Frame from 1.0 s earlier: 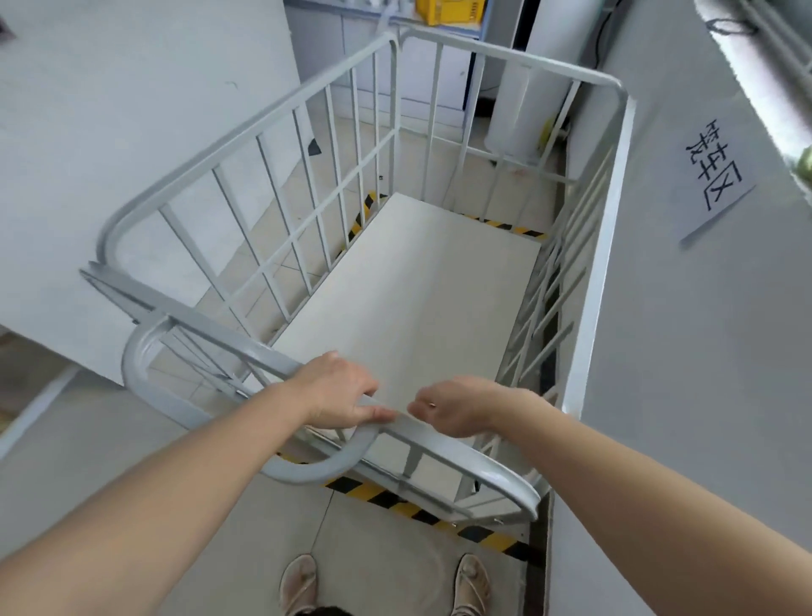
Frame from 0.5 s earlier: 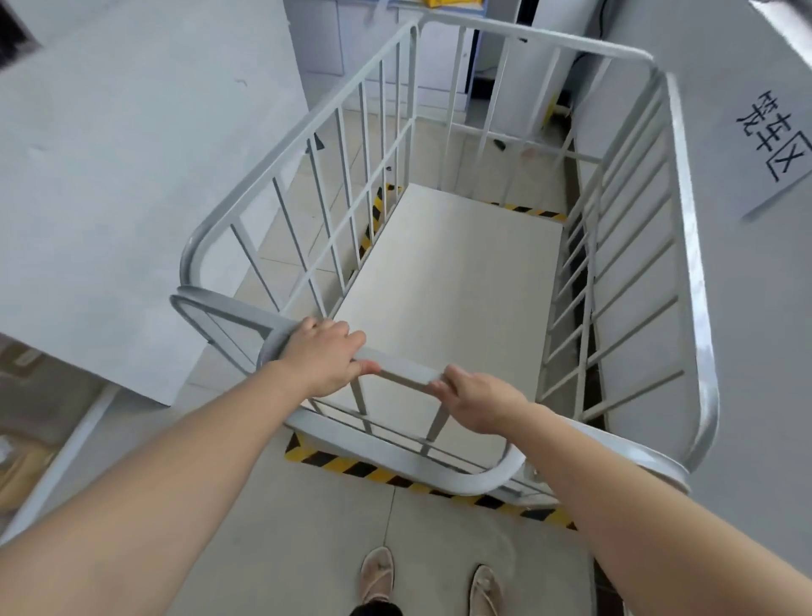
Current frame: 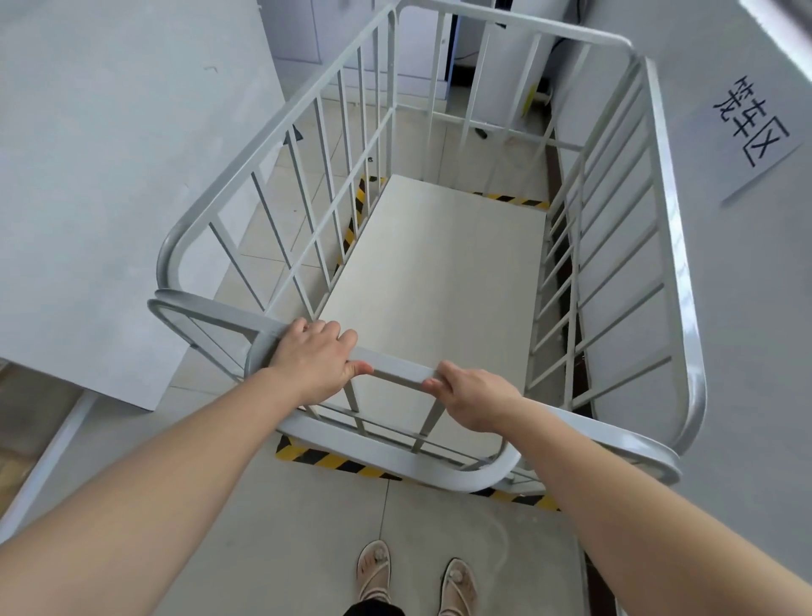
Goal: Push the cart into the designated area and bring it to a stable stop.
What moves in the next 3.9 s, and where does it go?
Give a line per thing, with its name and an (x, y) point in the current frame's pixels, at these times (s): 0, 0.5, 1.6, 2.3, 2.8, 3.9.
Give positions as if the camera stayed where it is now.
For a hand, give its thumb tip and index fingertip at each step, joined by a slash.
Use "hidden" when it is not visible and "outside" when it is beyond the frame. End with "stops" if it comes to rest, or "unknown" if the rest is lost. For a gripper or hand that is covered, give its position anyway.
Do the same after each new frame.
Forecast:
white metal cage cart: (434, 273) (431, 276) (429, 272) (437, 266) (495, 257) (527, 254)
left hand: (372, 361)/(343, 343) (372, 363)/(343, 344) (366, 405)/(317, 430) (387, 430)/(321, 448) (471, 410)/(406, 433) (529, 422)/(466, 447)
right hand: (424, 376)/(442, 389) (424, 377)/(444, 392) (392, 440)/(415, 472) (398, 450)/(436, 480) (488, 426)/(498, 437) (541, 435)/(556, 446)

